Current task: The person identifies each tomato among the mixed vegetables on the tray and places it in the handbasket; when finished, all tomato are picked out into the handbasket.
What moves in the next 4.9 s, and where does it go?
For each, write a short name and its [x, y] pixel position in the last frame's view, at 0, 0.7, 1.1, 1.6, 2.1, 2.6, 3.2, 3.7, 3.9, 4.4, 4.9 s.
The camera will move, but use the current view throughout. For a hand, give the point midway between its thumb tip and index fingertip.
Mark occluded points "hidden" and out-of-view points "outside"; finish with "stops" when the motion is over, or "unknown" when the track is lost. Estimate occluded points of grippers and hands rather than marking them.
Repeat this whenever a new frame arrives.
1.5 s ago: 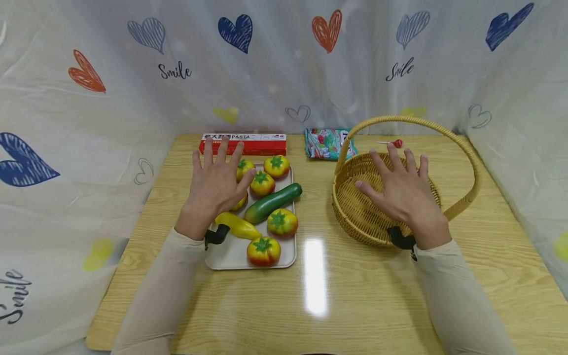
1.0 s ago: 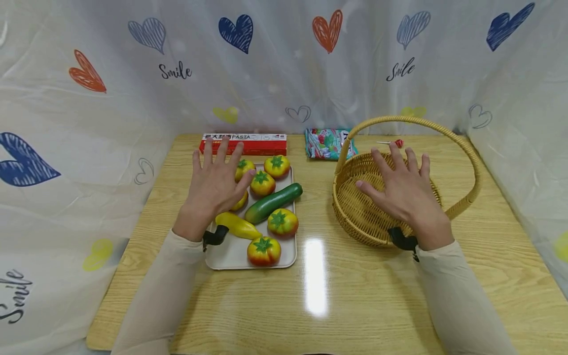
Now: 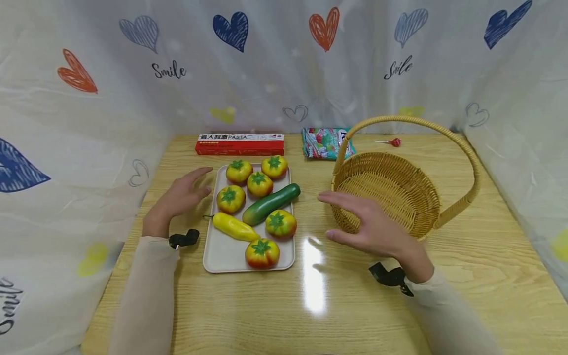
yellow-red tomato: [280, 225] [280, 225] [278, 222] [279, 221] [293, 201] [343, 185] [347, 197] [339, 200] stops
right hand: [322, 215] [273, 217] [274, 223] [273, 221] [291, 199] [344, 184] [350, 193] [345, 194] [330, 207] [286, 229] [258, 250]

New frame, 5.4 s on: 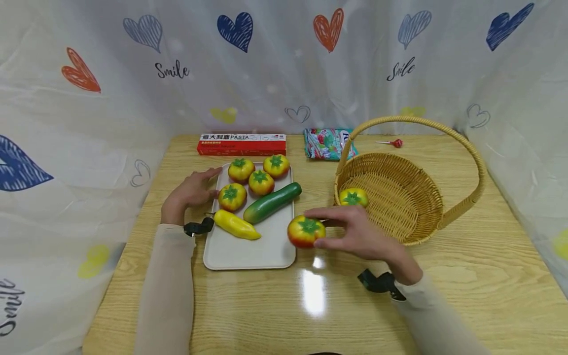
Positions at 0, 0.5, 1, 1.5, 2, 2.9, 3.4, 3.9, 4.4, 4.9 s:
yellow-red tomato: [306, 232] [373, 218] [359, 207] stops
yellow-red tomato: [276, 166] [276, 166] [276, 166] [276, 166] [276, 166] [275, 166] [275, 162] [329, 187] [400, 216] [380, 221]
right hand: [308, 231] [374, 215] [362, 206] [358, 199] [295, 180] [272, 162] [274, 161] [329, 186] [395, 216] [379, 222]

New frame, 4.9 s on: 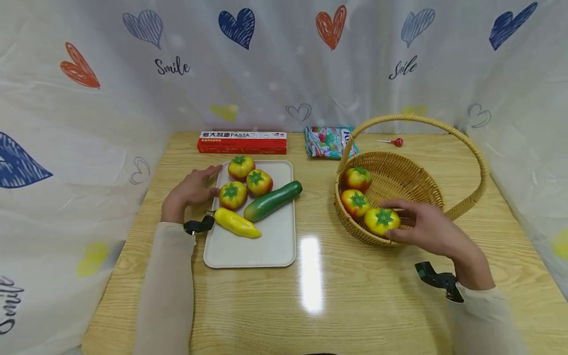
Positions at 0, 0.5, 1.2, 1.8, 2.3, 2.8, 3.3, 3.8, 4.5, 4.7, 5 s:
yellow-red tomato: [382, 221] [367, 215] [359, 204] [351, 195] stops
yellow-red tomato: [259, 182] [259, 182] [259, 182] [259, 182] [259, 179] [297, 184] [396, 209] [390, 222] [371, 220] stops
right hand: [380, 221] [366, 212] [305, 186] [254, 175] [253, 178] [297, 183] [395, 209] [387, 222] [375, 214] [367, 204] [323, 186]

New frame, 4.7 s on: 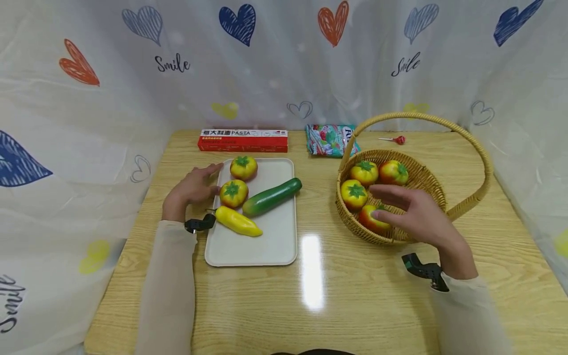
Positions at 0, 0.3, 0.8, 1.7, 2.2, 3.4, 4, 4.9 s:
yellow-red tomato: [243, 168] [243, 168] [243, 168] [245, 165] [311, 188] [390, 196] stops
right hand: [368, 203] [325, 185] [252, 160] [241, 164] [311, 184] [375, 179] [265, 180] [229, 187]

